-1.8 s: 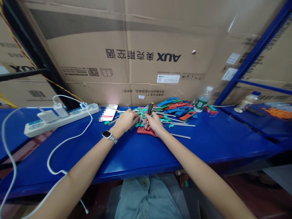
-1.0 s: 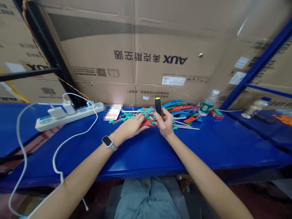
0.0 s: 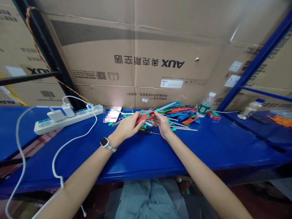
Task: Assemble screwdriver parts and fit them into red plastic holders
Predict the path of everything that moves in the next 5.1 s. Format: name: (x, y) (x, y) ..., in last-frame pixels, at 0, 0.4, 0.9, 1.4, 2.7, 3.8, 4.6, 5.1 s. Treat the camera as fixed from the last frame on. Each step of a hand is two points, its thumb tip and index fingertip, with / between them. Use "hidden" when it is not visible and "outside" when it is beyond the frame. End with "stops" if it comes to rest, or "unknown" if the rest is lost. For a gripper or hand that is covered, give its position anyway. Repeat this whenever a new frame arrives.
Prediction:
red long-neck lighter: (146, 117) (152, 128) (151, 136) (152, 138) (152, 141) (158, 134) (148, 112) (144, 114)
left hand: (145, 121)/(142, 118) (145, 118)/(139, 129) (145, 115)/(140, 121) (146, 113)/(144, 118) (136, 106)/(135, 109) (141, 112)/(142, 112) (144, 120)/(146, 115) (143, 119)/(144, 116)
right hand: (153, 112)/(152, 117) (148, 107)/(149, 116) (141, 118)/(144, 123) (141, 121)/(142, 126) (139, 123)/(138, 129) (151, 112)/(151, 117) (151, 107)/(149, 107) (147, 113)/(144, 109)

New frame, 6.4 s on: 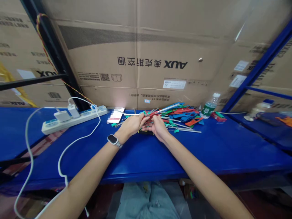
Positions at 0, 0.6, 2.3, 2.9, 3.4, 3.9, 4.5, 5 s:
red long-neck lighter: (151, 115) (151, 120) (155, 122) (164, 123) (153, 117) (161, 112) (182, 105) (186, 107)
red plastic casing half: hidden (144, 108) (138, 109) (138, 111) (150, 116) (159, 112) (179, 105) (183, 107)
left hand: (147, 118)/(143, 121) (144, 108)/(140, 114) (138, 109)/(135, 115) (139, 111)/(135, 116) (151, 116)/(147, 119) (158, 116)/(156, 115) (176, 108)/(176, 104) (180, 109)/(180, 105)
right hand: (148, 118)/(151, 115) (155, 113)/(155, 113) (155, 112)/(155, 115) (160, 117)/(161, 116) (154, 113)/(157, 112) (163, 108)/(163, 113) (187, 102)/(187, 107) (188, 107)/(188, 107)

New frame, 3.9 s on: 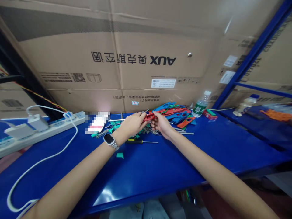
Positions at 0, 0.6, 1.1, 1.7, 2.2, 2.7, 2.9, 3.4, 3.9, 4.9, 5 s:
black and yellow screwdriver: (140, 142) (140, 142) (140, 142) (140, 142) (140, 142) (140, 142) (140, 142) (140, 142) (140, 142) (133, 139) (133, 139)
red long-neck lighter: (150, 116) (173, 107) (177, 108) (169, 111) (169, 111) hidden hidden hidden hidden hidden hidden
red plastic casing half: (147, 116) (170, 106) (174, 108) hidden hidden hidden hidden hidden hidden hidden hidden
red long-neck lighter: hidden hidden hidden hidden hidden hidden (129, 108) (115, 91) (137, 139) (141, 150) (142, 152)
left hand: (147, 121)/(145, 119) (166, 110)/(166, 106) (172, 110)/(171, 105) (133, 147)/(133, 138) (130, 122)/(131, 125) (130, 126)/(129, 131) (131, 127)/(130, 130) (131, 126)/(130, 130) (113, 123)/(116, 126) (128, 153)/(124, 146) (130, 152)/(125, 146)
right hand: (152, 111)/(152, 118) (178, 103)/(178, 109) (179, 108)/(180, 109) (142, 139)/(144, 141) (137, 113)/(137, 114) (127, 114)/(128, 109) (129, 113)/(129, 108) (109, 93)/(106, 86) (129, 144)/(124, 135) (134, 142)/(133, 141) (136, 142)/(134, 140)

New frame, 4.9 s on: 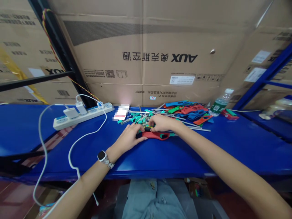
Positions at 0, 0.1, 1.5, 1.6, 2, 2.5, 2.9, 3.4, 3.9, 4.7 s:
black and yellow screwdriver: (150, 128) (150, 128) (152, 113) stops
left hand: (147, 138)/(144, 133) (149, 137)/(145, 132) (153, 133)/(151, 129) (153, 133)/(151, 130) (153, 134)/(151, 129) (152, 134)/(151, 128) (153, 104)/(155, 103) (156, 104)/(154, 103) (158, 108)/(156, 106) (154, 107)/(157, 107)
right hand: (152, 130)/(151, 129) (153, 131)/(152, 129) (146, 115)/(154, 114) (146, 116)/(151, 116) (146, 118)/(149, 117) (149, 119)/(147, 119) (150, 118)/(148, 119) (144, 117)/(154, 119) (145, 116)/(153, 118) (146, 119)/(150, 122)

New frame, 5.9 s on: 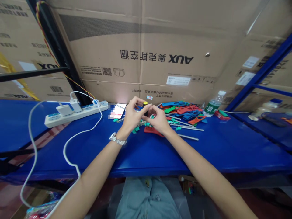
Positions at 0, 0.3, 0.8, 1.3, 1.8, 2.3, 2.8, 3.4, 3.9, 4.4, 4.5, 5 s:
left hand: (150, 105)/(146, 104) (149, 104)/(152, 104) (150, 105)/(152, 106) (151, 105)/(152, 106) (151, 105)/(151, 106) (152, 106)/(151, 105) (152, 107)/(148, 105) (144, 104)/(146, 104) (147, 132)/(146, 128) stops

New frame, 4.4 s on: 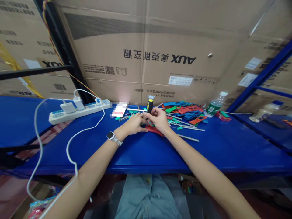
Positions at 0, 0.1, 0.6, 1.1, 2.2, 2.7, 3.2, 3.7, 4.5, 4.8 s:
black and yellow screwdriver: (150, 109) (148, 110) (150, 111) (155, 110) (158, 115) (155, 117) (156, 117) (158, 116) (156, 115) (159, 117)
left hand: (150, 131)/(147, 128) (150, 131)/(147, 128) (149, 131)/(148, 127) (148, 131)/(148, 127) (145, 127)/(146, 129) stops
right hand: (143, 113)/(150, 114) (144, 113)/(146, 115) (145, 116)/(145, 115) (148, 110)/(148, 111) (152, 110)/(155, 115) (150, 118)/(154, 119) (150, 117)/(154, 118) (151, 116)/(155, 118) (151, 115)/(156, 118) (154, 119)/(158, 119)

